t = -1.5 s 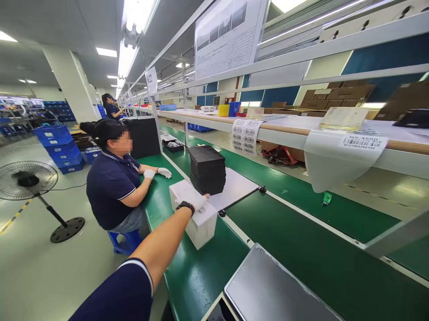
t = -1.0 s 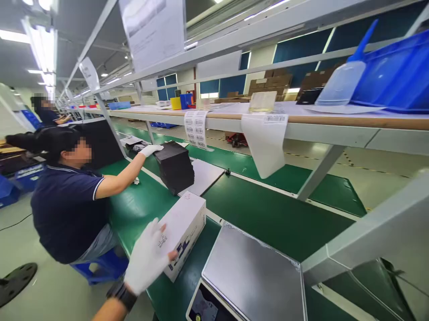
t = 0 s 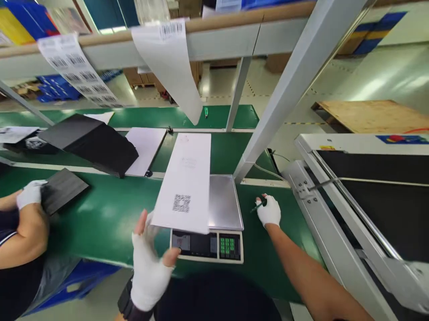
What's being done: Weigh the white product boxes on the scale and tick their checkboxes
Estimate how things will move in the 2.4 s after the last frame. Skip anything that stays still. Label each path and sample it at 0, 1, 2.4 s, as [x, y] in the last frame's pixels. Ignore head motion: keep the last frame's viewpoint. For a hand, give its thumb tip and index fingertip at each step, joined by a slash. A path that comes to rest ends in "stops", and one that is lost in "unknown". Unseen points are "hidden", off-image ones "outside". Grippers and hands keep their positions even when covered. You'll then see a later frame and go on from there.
white product box: [186, 183] [203, 183] [210, 190]
green pencil: [259, 205] [288, 187] [224, 114]
right hand: [258, 198]/[259, 196] [263, 185]/[260, 195] [204, 126]/[202, 136]

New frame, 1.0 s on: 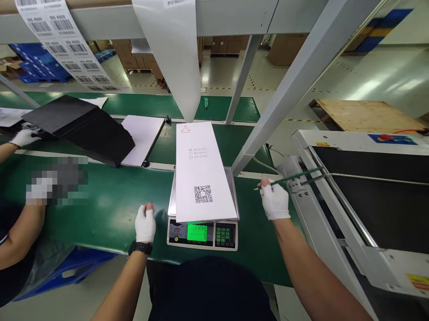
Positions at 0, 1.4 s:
white product box: [202, 173] [209, 180]
green pencil: [287, 178] [229, 100]
right hand: [263, 176]/[258, 186] [206, 113]/[204, 123]

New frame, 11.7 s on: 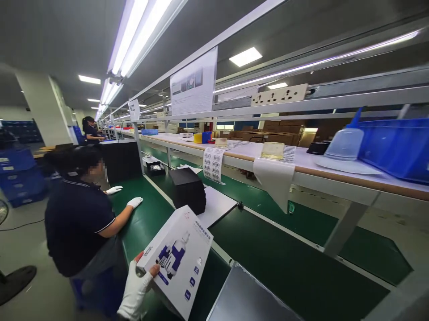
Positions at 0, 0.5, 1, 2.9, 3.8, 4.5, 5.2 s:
white product box: [177, 259] [267, 273] [268, 305] [272, 318] outside [271, 292] [268, 261]
green pencil: hidden hidden hidden [402, 318] [320, 233] [362, 259] [283, 181]
left hand: [158, 258]/[144, 249] [230, 320]/[216, 267] unknown

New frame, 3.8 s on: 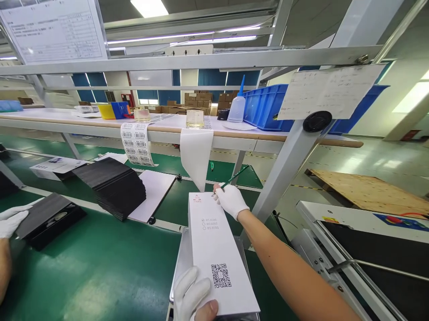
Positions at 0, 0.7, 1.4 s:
white product box: [217, 254] [212, 238] [207, 219]
green pencil: [232, 179] [253, 187] [207, 147]
right hand: [215, 185]/[213, 194] [227, 175]/[224, 183] [197, 132]/[199, 126]

